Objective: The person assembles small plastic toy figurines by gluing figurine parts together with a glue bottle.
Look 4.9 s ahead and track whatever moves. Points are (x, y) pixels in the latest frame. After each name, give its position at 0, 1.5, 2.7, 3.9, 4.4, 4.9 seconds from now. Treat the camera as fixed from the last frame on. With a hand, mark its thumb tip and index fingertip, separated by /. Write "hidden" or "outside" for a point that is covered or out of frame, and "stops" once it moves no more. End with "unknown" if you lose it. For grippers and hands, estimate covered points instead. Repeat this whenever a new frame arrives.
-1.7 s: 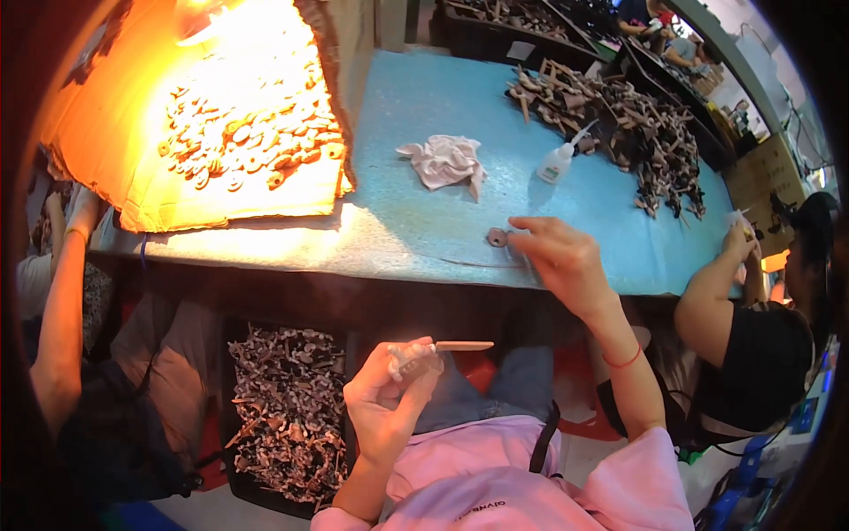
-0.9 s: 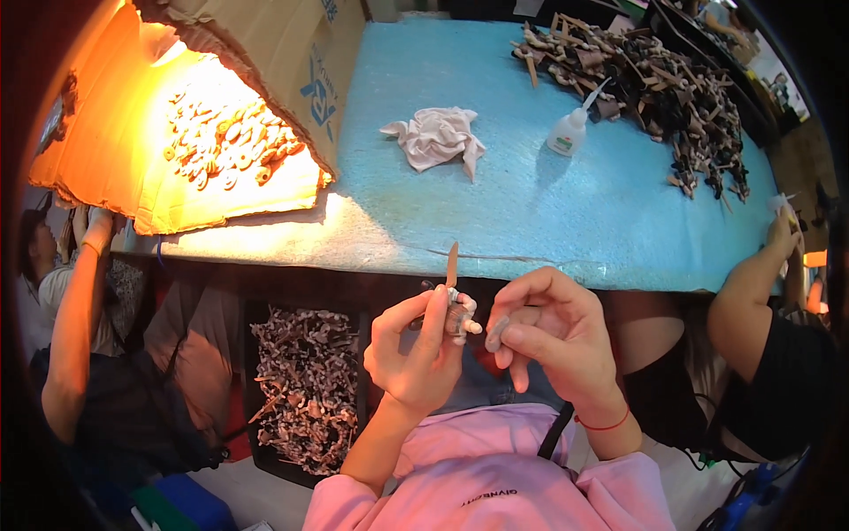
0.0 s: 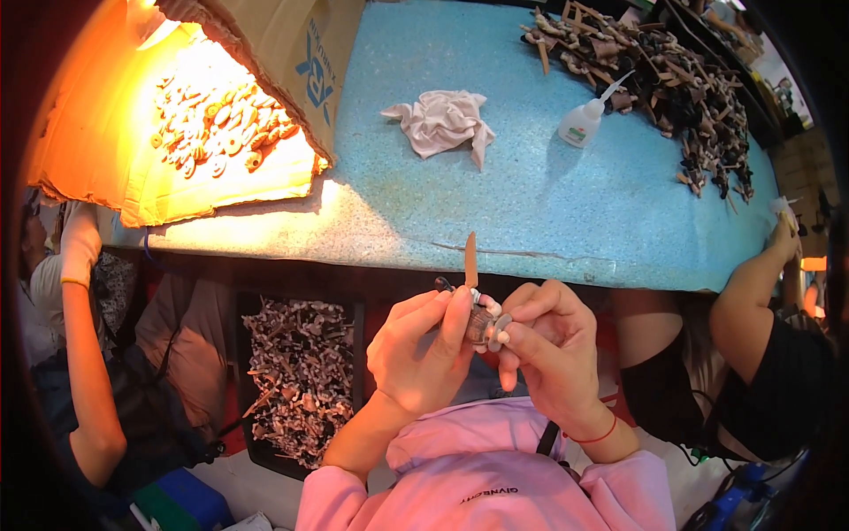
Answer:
brown toy figurine with sword: (476, 323) (502, 348) (500, 337) (490, 319) (504, 320) (517, 324)
small round grey disc part: (497, 332) (520, 353) (515, 345) (487, 339) (478, 326) (494, 319)
left hand: (463, 320)/(467, 291) (488, 366)/(507, 315) (487, 361)/(508, 309) (479, 341)/(487, 286) (456, 319)/(507, 282) (454, 335)/(447, 302)
right hand: (510, 334)/(516, 321) (535, 361)/(536, 340) (522, 354)/(525, 307) (536, 341)/(539, 284) (514, 338)/(531, 299) (524, 344)/(552, 321)

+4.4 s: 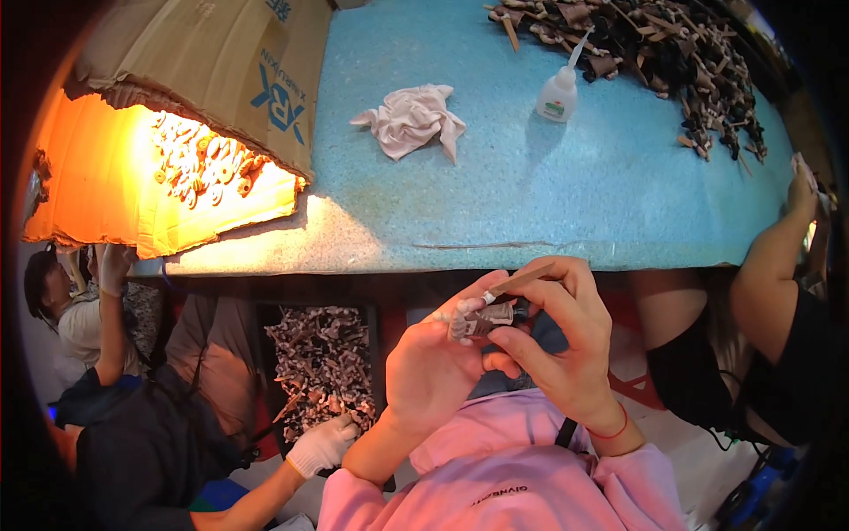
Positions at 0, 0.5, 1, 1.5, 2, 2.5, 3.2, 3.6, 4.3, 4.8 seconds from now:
brown toy figurine with sword: (486, 317) (498, 322) (507, 342) (509, 350) (512, 353) (522, 363) (513, 345) (524, 345) (551, 334) (592, 345)
small round grey disc part: (459, 325) (472, 318) (479, 332) (481, 342) (485, 345) (494, 362) (511, 361) (526, 360) (552, 350) (590, 362)
left hand: (430, 321)/(494, 275) (434, 336)/(426, 303) (474, 348)/(470, 317) (472, 355)/(472, 329) (500, 376)/(487, 337) (503, 380)/(486, 323) (531, 381)/(514, 315) (536, 379)/(523, 319) (559, 362)/(556, 314) (600, 369)/(594, 323)
right hand: (499, 335)/(510, 294) (508, 342)/(534, 316) (507, 363)/(532, 328) (513, 367)/(535, 339) (511, 370)/(535, 343) (513, 383)/(545, 354) (540, 367)/(547, 270) (532, 366)/(536, 259) (558, 349)/(544, 270) unknown

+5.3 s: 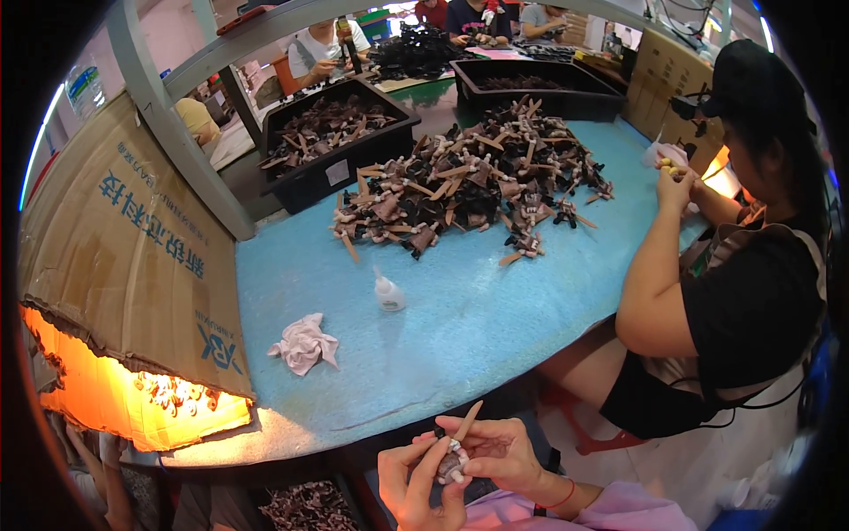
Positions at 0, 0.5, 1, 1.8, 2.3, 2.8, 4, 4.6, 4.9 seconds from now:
brown toy figurine with sword: (451, 461) (456, 464) (454, 460) (453, 457) (459, 450) (429, 441) (441, 443) (444, 449) (438, 449)
small round grey disc part: (454, 471) (460, 475) (456, 470) (455, 465) (463, 459) (412, 446) (424, 441) (427, 448) (424, 452)
left hand: (463, 469)/(447, 445) (469, 472)/(447, 446) (470, 468)/(449, 444) (466, 463)/(449, 439) (468, 457)/(448, 428) (392, 454)/(429, 424) (399, 440)/(439, 424) (399, 447)/(453, 445) (397, 459)/(449, 438)
right hand: (459, 471)/(440, 419) (463, 475)/(446, 419) (461, 471)/(446, 419) (460, 465)/(445, 416) (464, 459)/(448, 406) (457, 451)/(456, 385) (451, 457)/(455, 428) (459, 469)/(461, 432) (462, 462)/(456, 417)

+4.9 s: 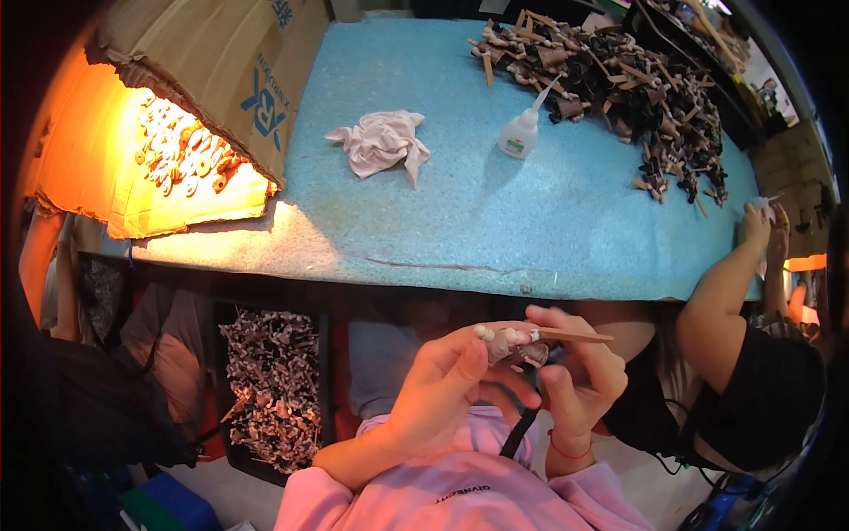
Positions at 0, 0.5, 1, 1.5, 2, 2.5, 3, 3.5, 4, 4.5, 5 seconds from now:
brown toy figurine with sword: (513, 348) (499, 337) (502, 339) (511, 348) (519, 364) (483, 334) (480, 317) (498, 323) (526, 319) (540, 305) (633, 59)
small round grey disc part: (492, 344) (509, 343) (516, 346) (525, 359) (524, 395) (479, 349) (461, 310) (480, 311) (512, 310) (554, 289) (627, 30)
left hand: (468, 342)/(526, 338) (510, 372)/(491, 311) (502, 362)/(498, 317) (508, 371)/(514, 329) (510, 406)/(534, 367) (475, 355)/(483, 309) (420, 306)/(488, 304) (438, 309)/(506, 316) (443, 337)/(514, 334) (456, 383)/(499, 325) (446, 367)/(459, 326)
right hand: (529, 376)/(550, 317) (532, 338)/(490, 267) (539, 343)/(465, 281) (543, 362)/(482, 284) (527, 408)/(514, 298) (488, 358)/(498, 271) (490, 340)/(510, 298) (504, 341)/(532, 317) (553, 313)/(521, 305) (556, 299)/(492, 297) (665, 64)/(629, 49)

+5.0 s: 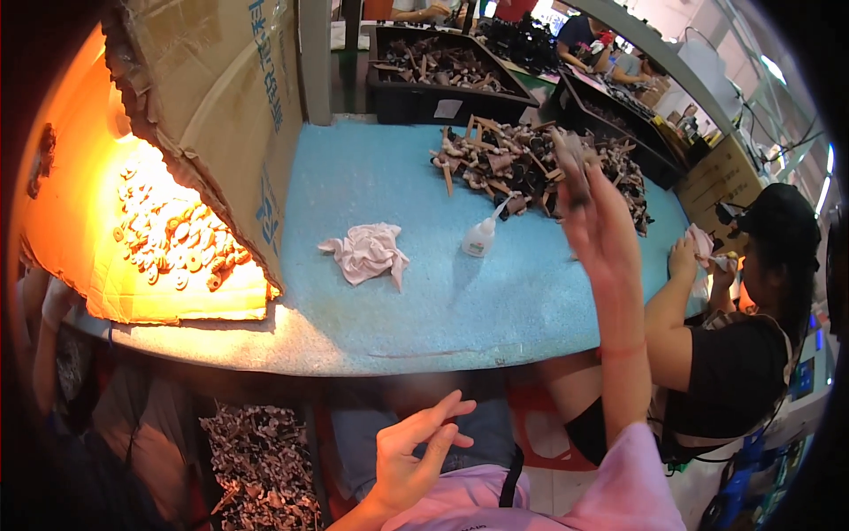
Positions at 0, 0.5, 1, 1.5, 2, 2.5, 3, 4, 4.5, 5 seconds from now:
brown toy figurine with sword: (572, 166) (484, 63) hidden hidden hidden hidden hidden hidden hidden hidden
brown toy figurine with sword: (515, 203) (515, 203) (515, 203) (516, 204) (511, 204) (515, 208) (541, 255) (488, 365) (425, 384) (407, 384)
white plastic glue bottle: (480, 238) (480, 238) (480, 238) (480, 238) (480, 238) (480, 238) (480, 238) (480, 238) (483, 237) (547, 367)
left hand: (451, 429)/(457, 395) (456, 442)/(455, 417) (453, 426)/(451, 399) (472, 451)/(474, 425) unknown
right hand: (596, 166)/(568, 158) (470, 65)/(475, 73) (500, 65)/(495, 61) (531, 215)/(525, 202) (519, 220)/(515, 196) (515, 226)/(510, 200) (528, 220)/(535, 208) (516, 358)/(502, 331) (478, 255)/(489, 233) (535, 380)/(540, 351)

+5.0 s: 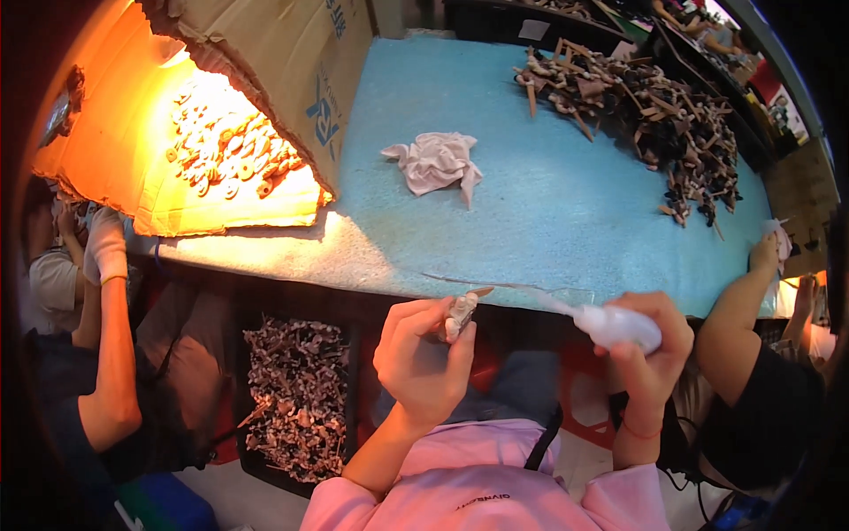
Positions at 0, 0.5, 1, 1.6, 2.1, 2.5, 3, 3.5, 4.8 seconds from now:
brown toy figurine with sword: (458, 317) (453, 324) (451, 328) (454, 330) (454, 332) (453, 336) (457, 344) (462, 348) (451, 353)
white plastic glue bottle: (618, 328) (597, 395) (587, 402) (582, 406) (580, 409) (582, 409) (607, 402) (601, 410) (598, 404)
left hand: (463, 323)/(447, 302) (452, 326)/(439, 309) (450, 328)/(437, 312) (451, 332)/(438, 316) (453, 331)/(440, 318) (453, 334)/(440, 318) (457, 342)/(447, 321) (456, 347)/(452, 322) (463, 353)/(444, 332)
right hand: (601, 341)/(613, 307) (555, 410)/(592, 373) (545, 429)/(585, 379) (546, 428)/(583, 384) (543, 435)/(582, 388) (543, 438)/(583, 389) (562, 425)/(601, 381) (565, 444)/(600, 392) (562, 435)/(598, 383)

